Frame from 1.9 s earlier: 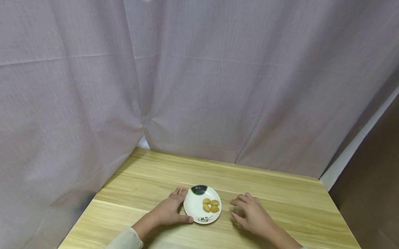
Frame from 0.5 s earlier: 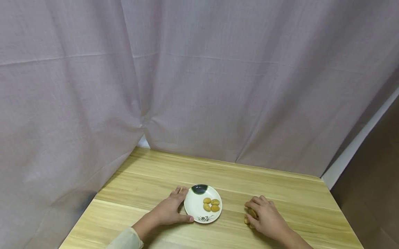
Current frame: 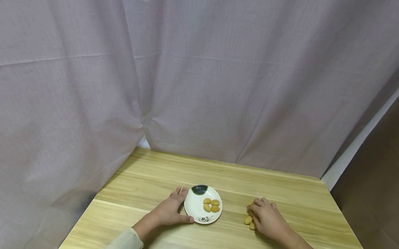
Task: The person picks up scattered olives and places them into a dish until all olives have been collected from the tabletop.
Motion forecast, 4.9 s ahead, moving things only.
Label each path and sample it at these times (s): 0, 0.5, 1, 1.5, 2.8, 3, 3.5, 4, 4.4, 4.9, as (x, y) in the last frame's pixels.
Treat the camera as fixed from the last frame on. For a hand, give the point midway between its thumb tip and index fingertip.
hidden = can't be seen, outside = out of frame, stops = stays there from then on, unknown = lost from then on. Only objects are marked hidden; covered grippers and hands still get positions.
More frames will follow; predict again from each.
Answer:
yellow olive: (251, 212) (251, 211) (250, 211) (244, 209) (223, 204) (217, 204) (209, 206) (202, 212) stops
right hand: (255, 212) (253, 214) (252, 212) (247, 207) (226, 204) (223, 204) (214, 206) (206, 214) (206, 218) (207, 215)

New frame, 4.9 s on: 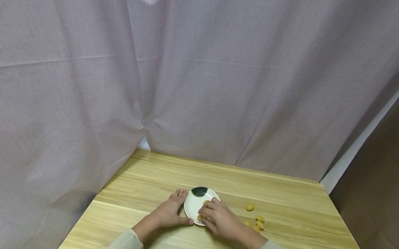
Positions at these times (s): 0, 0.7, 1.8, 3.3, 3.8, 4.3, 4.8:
yellow olive: (260, 219) hidden (261, 217) (254, 213) (248, 209) (238, 207) (226, 207)
right hand: (207, 217) (229, 213) (261, 215) (259, 213) (251, 209) (242, 207) (230, 206)

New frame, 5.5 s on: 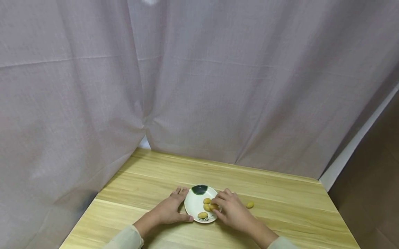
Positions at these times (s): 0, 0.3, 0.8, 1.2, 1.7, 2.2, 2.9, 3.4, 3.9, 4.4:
yellow olive: (214, 206) (207, 209) (200, 211) stops
right hand: (218, 207) (212, 210) (206, 210) (205, 209) (202, 209) (202, 210) (213, 204) (224, 204) (233, 203) (241, 205)

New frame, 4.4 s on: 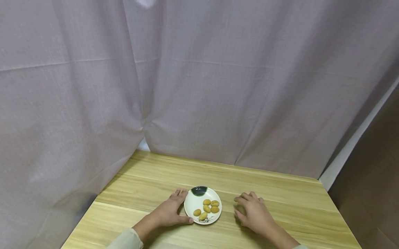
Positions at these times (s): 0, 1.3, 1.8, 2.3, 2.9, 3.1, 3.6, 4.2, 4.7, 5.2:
yellow olive: hidden (249, 205) (248, 203) (240, 201) (230, 201) (225, 201) (220, 200) (211, 198) stops
right hand: (241, 206) (255, 207) (253, 205) (244, 202) (234, 201) (230, 200) (224, 199) (216, 198) stops

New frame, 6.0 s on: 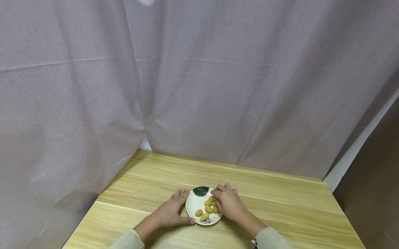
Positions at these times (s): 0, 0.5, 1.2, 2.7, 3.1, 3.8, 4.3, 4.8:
yellow olive: hidden hidden hidden (257, 220) (257, 219) (253, 213) (243, 208) (233, 204)
right hand: (219, 195) (226, 197) (241, 206) (258, 219) (259, 219) (255, 213) (246, 208) (236, 204)

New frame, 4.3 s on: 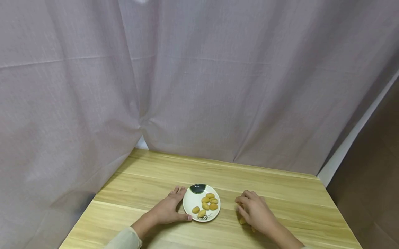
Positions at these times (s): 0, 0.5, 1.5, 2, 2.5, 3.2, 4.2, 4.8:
yellow olive: (239, 205) (229, 201) (214, 199) (205, 199) (197, 202) stops
right hand: (242, 204) (233, 201) (218, 198) (210, 199) (202, 202) (200, 203) (204, 202) (215, 204)

